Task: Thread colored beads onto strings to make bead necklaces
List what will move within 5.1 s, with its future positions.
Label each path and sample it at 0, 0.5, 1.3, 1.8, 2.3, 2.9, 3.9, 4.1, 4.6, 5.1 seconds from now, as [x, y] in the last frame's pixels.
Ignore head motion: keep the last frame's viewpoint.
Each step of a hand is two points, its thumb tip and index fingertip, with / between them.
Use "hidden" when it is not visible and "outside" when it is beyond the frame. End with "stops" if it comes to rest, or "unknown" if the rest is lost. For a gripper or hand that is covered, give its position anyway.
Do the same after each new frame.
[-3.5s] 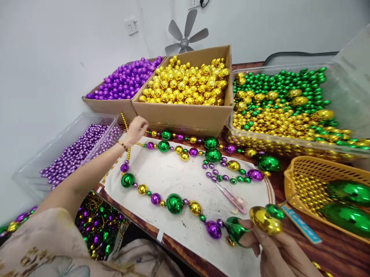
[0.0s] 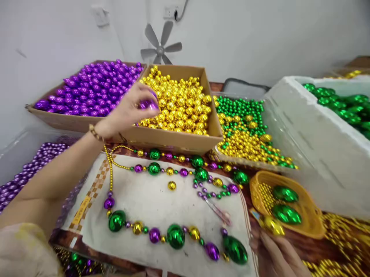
large gold bead: [273, 225] [260, 248] [260, 253] [231, 239] [218, 240] [212, 237] [223, 239] [237, 244] [254, 252] [257, 250]
small green bead: hidden [266, 236] [264, 239] [228, 222] [210, 222] [206, 219] [219, 227] [234, 234] [252, 241] [253, 236]
large purple bead: hidden hidden hidden [176, 170] [199, 188] [199, 189] [225, 222] [232, 220] [249, 227] [251, 221]
long threading needle: hidden hidden hidden [225, 214] [206, 212] [203, 210] [225, 206] [229, 205] hidden hidden
left hand: [157, 114]/[155, 109] [194, 209]/[191, 197] [178, 172]/[173, 166] [181, 172]/[176, 163] [196, 182]/[195, 188] [196, 184]/[197, 185] [235, 235]/[234, 216] [240, 198]/[241, 196] [240, 140]/[242, 141] [250, 139]/[251, 138]
right hand: [261, 234]/[262, 240] [256, 260]/[254, 259] [257, 266]/[249, 261] [233, 255]/[228, 251] [226, 259]/[219, 257] [219, 255]/[213, 251] [227, 249]/[220, 246] [242, 254]/[233, 251] [261, 262]/[247, 260] [265, 261]/[249, 259]

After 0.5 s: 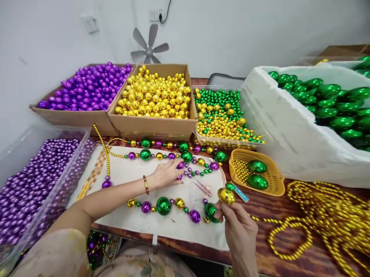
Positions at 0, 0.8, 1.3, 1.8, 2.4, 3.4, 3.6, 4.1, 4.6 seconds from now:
large gold bead: [226, 196] [226, 200] [206, 194] [195, 196] [192, 196] [199, 195] [210, 197] [223, 201] [225, 199]
small green bead: [230, 187] [229, 189] [204, 183] [190, 184] [187, 183] [197, 187] [208, 190] [222, 194] [223, 190]
large purple bead: hidden hidden [162, 148] [178, 157] [179, 158] [198, 179] [206, 180] [220, 185] [222, 180]
long threading needle: hidden hidden [202, 177] [186, 177] [185, 177] [201, 170] [204, 169] hidden hidden
left hand: [180, 180]/[178, 172] [167, 153]/[163, 149] [166, 149]/[162, 143] [176, 153]/[176, 157] [176, 154]/[177, 155] [200, 181]/[202, 171] [206, 157]/[210, 158] [218, 121]/[221, 122] [225, 119]/[226, 119]
right hand: [221, 203]/[222, 205] [223, 208]/[219, 208] [206, 204]/[204, 204] [200, 207]/[196, 207] [197, 206]/[192, 206] [201, 200]/[198, 202] [212, 201]/[208, 203] [226, 205]/[219, 208] [229, 204]/[220, 207]

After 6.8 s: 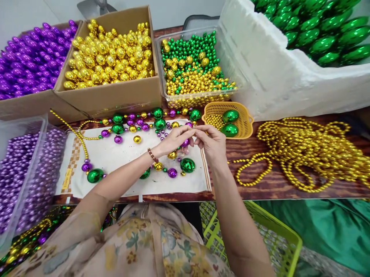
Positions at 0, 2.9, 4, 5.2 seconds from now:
large purple bead: [184, 143] [159, 154] stops
large green bead: [230, 131] [230, 131] [231, 131] [156, 132]
long threading needle: hidden hidden [291, 144] [173, 131]
left hand: [199, 130]/[194, 137] [157, 149]/[158, 151] [235, 128]/[228, 125] [155, 138]/[153, 117]

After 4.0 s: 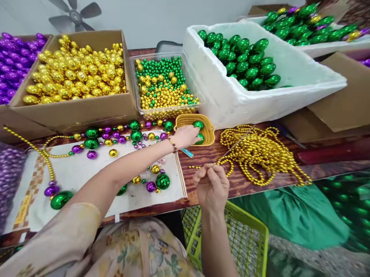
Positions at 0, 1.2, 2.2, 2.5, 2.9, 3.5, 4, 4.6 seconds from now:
large green bead: [199, 138] [122, 145] [111, 131] [113, 141] [145, 150] [161, 157] [144, 164] [145, 164]
small purple bead: hidden hidden hidden hidden hidden [142, 150] [115, 144] [116, 145]
long threading needle: [230, 150] [143, 143] [131, 157] [132, 157] [142, 150] [157, 139] [130, 153] [132, 154]
left hand: [200, 137]/[195, 134] [125, 152]/[123, 132] [101, 127]/[111, 126] [104, 141]/[112, 128] [122, 152]/[127, 137] [138, 151]/[142, 150] [113, 143]/[119, 138] [114, 141]/[118, 137]
right hand: [209, 168]/[208, 166] [143, 164]/[142, 161] [139, 179]/[136, 177] [136, 173]/[133, 172] [142, 163]/[144, 167] [156, 169]/[157, 173] [146, 176]/[143, 179] [146, 177]/[143, 177]

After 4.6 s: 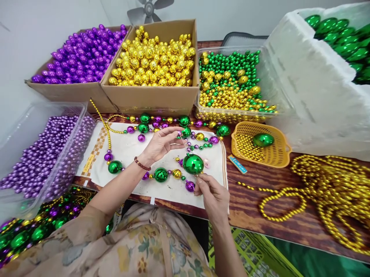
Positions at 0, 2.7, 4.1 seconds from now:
large gold bead: [160, 142] [160, 142] [166, 126]
large green bead: [193, 164] [167, 161] [167, 161]
small purple bead: [179, 137] [158, 157] [160, 155]
left hand: [179, 133]/[182, 130] [158, 153]/[160, 154] [163, 122]/[166, 119]

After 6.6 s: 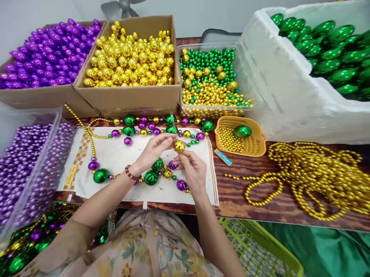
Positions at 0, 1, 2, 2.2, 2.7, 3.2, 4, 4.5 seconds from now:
large purple bead: [128, 142] [128, 142] [128, 140] [128, 140] [136, 127] [142, 124] [144, 124] [154, 129]
large gold bead: [180, 146] [170, 150] [166, 148] [166, 149] [164, 152] [166, 154] [167, 153] [164, 148]
small green bead: hidden [147, 127] [160, 139] [161, 140] [157, 144] [159, 145] [160, 144] [159, 139]
long threading needle: [175, 131] [162, 140] [155, 134] [156, 134] [153, 139] [155, 139] [156, 139] hidden
left hand: [174, 138]/[177, 136] [146, 124]/[149, 123] [134, 136]/[135, 134] [129, 140]/[126, 136] [132, 123]/[136, 124] [137, 117]/[141, 121] [140, 118]/[144, 118] [153, 127]/[157, 121]
right hand: [180, 155]/[177, 153] [174, 159]/[171, 158] [169, 155]/[167, 155] [170, 155]/[168, 156] [169, 159]/[166, 160] [171, 161]/[167, 161] [171, 161]/[168, 161] [168, 158]/[165, 156]

